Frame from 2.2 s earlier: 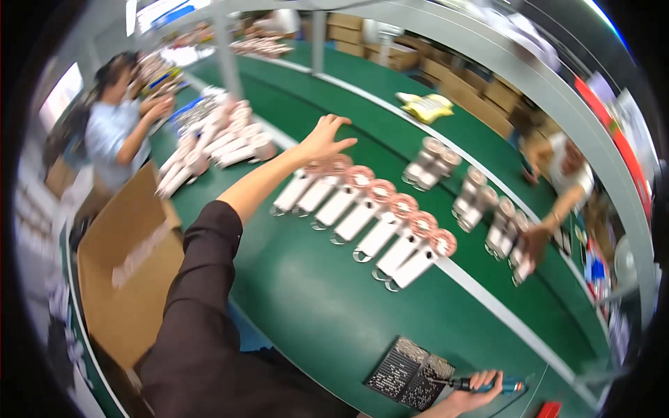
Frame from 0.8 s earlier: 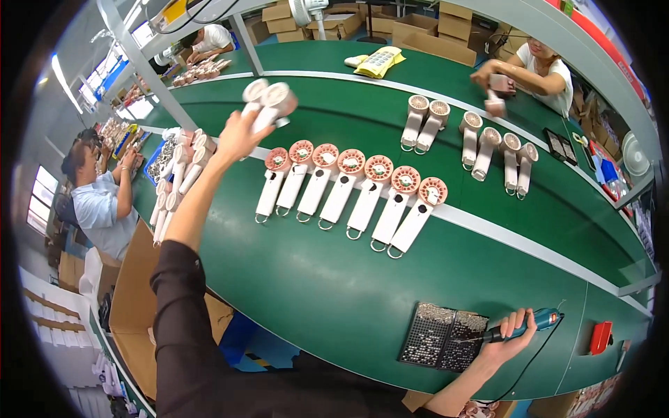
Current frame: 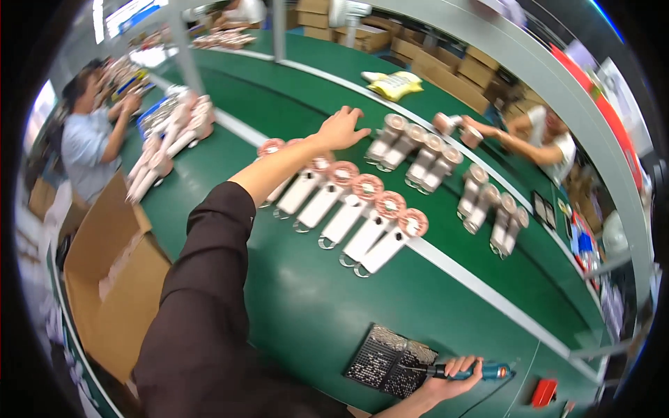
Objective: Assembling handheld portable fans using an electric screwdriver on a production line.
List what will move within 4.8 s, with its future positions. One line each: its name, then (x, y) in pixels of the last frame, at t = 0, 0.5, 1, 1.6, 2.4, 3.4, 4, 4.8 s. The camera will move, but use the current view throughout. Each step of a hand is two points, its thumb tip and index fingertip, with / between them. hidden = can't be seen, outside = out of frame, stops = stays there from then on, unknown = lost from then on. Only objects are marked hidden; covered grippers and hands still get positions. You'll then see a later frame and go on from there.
teal electric screwdriver: (473, 371) (480, 371) (487, 371) (476, 373) (476, 369) (480, 374) (482, 379) (474, 379)
pair of pale pink handheld fans: (149, 175) (153, 172) (160, 166) (334, 95) (434, 170) stops
pair of pale pink handheld fans: hidden hidden hidden (188, 129) (188, 129) (189, 125) (193, 122) (393, 116)
left hand: (368, 133)/(359, 116) (167, 169)/(155, 159) (170, 184)/(162, 174) (333, 120)/(321, 101) (368, 137)/(362, 125) (194, 147)/(185, 126) (202, 146)/(193, 135) (391, 139)/(381, 121)
right hand: (481, 363)/(479, 359) (497, 357)/(484, 365) (501, 357)/(490, 364) (487, 364)/(486, 358) (485, 361)/(484, 353) (491, 364)/(487, 361) (494, 371)/(493, 366) (481, 372)/(483, 367)

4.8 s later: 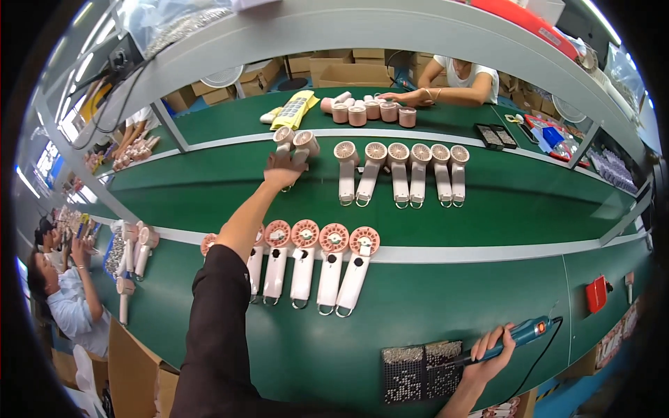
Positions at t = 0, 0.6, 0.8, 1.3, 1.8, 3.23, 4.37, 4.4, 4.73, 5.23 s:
teal electric screwdriver: (507, 341) (506, 348) (511, 347) (510, 346) (509, 345) (494, 352) (495, 344) (496, 344) (506, 345) (504, 343)
pair of pale pink handheld fans: (293, 150) (318, 131) (321, 135) (318, 123) (324, 122) stops
left hand: (308, 168)/(291, 157) (332, 151)/(307, 136) (329, 163)/(300, 149) (322, 142)/(305, 144) (316, 142)/(312, 142) (406, 374)/(411, 362) (405, 363)/(413, 353) (404, 361)/(411, 352) (407, 358)/(418, 338) (411, 363)/(415, 340)
right hand: (510, 331)/(509, 325) (509, 342)/(506, 334) (507, 342)/(505, 334) (508, 341)/(506, 334) (507, 339)/(505, 332) (493, 339)/(490, 332) (494, 331)/(490, 329) (496, 332)/(491, 329) (510, 331)/(504, 330) (508, 326)/(502, 326)

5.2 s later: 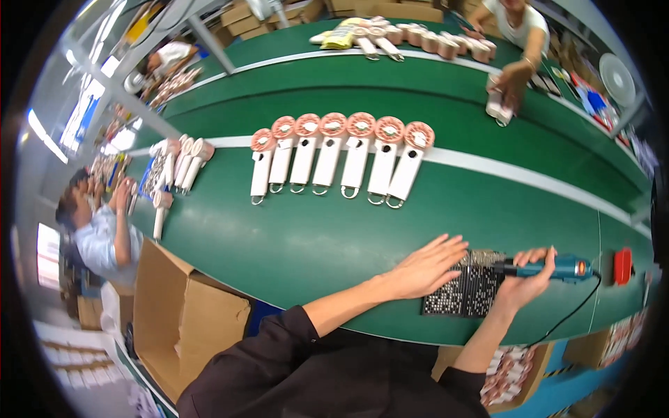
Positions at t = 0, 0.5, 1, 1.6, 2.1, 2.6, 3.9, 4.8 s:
teal electric screwdriver: (549, 268) (543, 268) (528, 262) (528, 263) (523, 263) (527, 266) (556, 281) (551, 268)
pair of pale pink handheld fans: (191, 163) (191, 163) (191, 163) (200, 156) (220, 197) (225, 214) stops
pale pink handheld fan: (161, 212) (161, 212) (161, 212) (161, 212) (161, 212) (161, 211) (204, 207) (204, 207)
pale pink handheld fan: hidden (169, 164) (169, 164) (169, 164) (169, 164) (169, 164) (178, 172) (196, 210)
left hand: (457, 276)/(463, 251) (339, 231)/(334, 211) (208, 182)/(188, 171) (213, 169)/(200, 160) (234, 218)/(220, 203) (173, 206)/(161, 203) (182, 184)/(174, 188) (200, 240)/(190, 228)
right hand: (554, 249)/(548, 248) (556, 241)/(546, 254) (565, 242)/(553, 255) (563, 241)/(550, 256) (564, 241)/(553, 249) (559, 243)/(546, 261) (562, 266)/(561, 261) (572, 247)/(563, 252)

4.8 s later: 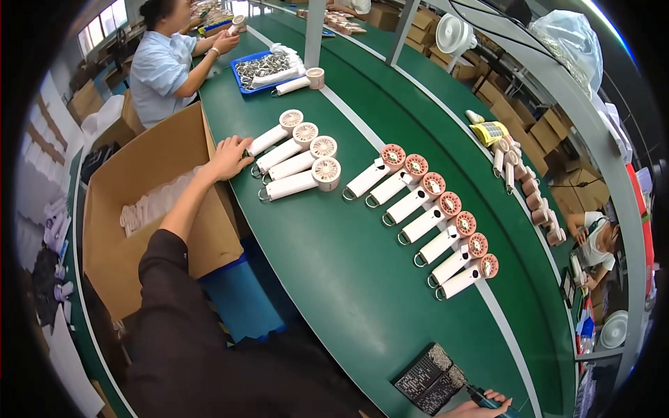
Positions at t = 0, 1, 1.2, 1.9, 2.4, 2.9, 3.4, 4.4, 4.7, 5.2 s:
teal electric screwdriver: (491, 403) outside (494, 417) (496, 402) (492, 399) (502, 413) (504, 410) (497, 413) (502, 402) outside
pale pink handheld fan with loose connector: (300, 82) (300, 82) (300, 82) (300, 82) (300, 82) (306, 87) (342, 106) (329, 233) stops
left hand: (249, 159)/(250, 141) (259, 142)/(257, 142) (245, 165)/(243, 163) (320, 158)/(321, 141) (339, 108)/(328, 92) (301, 100)/(292, 89) (329, 124)/(330, 103) unknown
right hand: (514, 399)/(506, 398) (501, 417)/(499, 414) (508, 409)/(505, 408) (517, 394)/(506, 395) (523, 402)/(514, 403) (517, 402)/(511, 400) (516, 400)/(516, 398) (510, 402)/(512, 399) (512, 389)/(511, 388) (498, 416)/(499, 408)

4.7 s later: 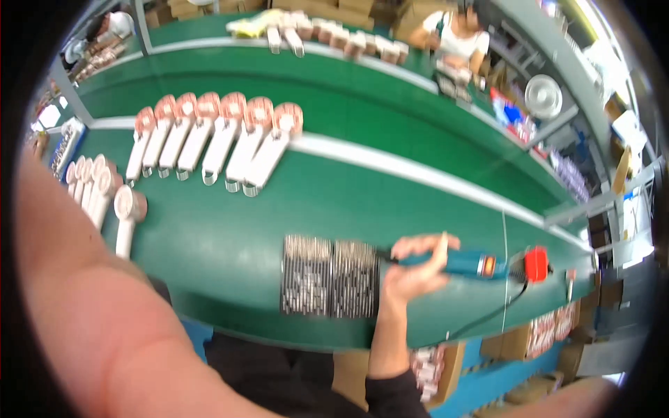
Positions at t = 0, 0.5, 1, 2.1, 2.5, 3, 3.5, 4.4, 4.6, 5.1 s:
teal electric screwdriver: (452, 261) (458, 288) (436, 290) (378, 277) (377, 285) (389, 280) (383, 283) (373, 276) (372, 286) (375, 283)
pale pink handheld fan with loose connector: (127, 219) (127, 219) (127, 219) (168, 256) (201, 265) (226, 258) (213, 252) (206, 251) (205, 254) (216, 244)
right hand: (449, 238)/(447, 237) (464, 281)/(457, 270) (422, 264)/(438, 244) (363, 256)/(377, 253) (336, 260)/(361, 259) (359, 262)/(380, 242) (342, 261)/(362, 255) (335, 260)/(357, 247) (329, 265)/(354, 253) (357, 259)/(383, 247)

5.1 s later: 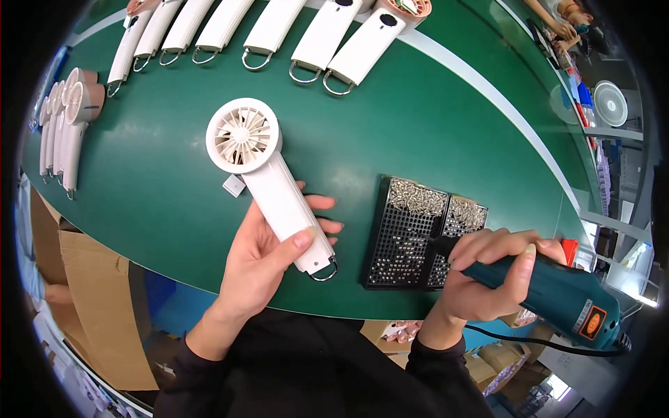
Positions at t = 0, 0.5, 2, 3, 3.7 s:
teal electric screwdriver: (538, 287) (533, 298) outside outside (366, 401)
pale pink handheld fan with loose connector: (268, 180) (273, 210) (282, 218) (282, 218) (295, 208)
left hand: (309, 232)/(304, 182) (296, 250)/(287, 229) (328, 316)/(348, 317) (322, 309)/(346, 318) (307, 259)/(263, 226)
right hand: (530, 252)/(544, 233) (524, 267)/(540, 251) outside outside outside

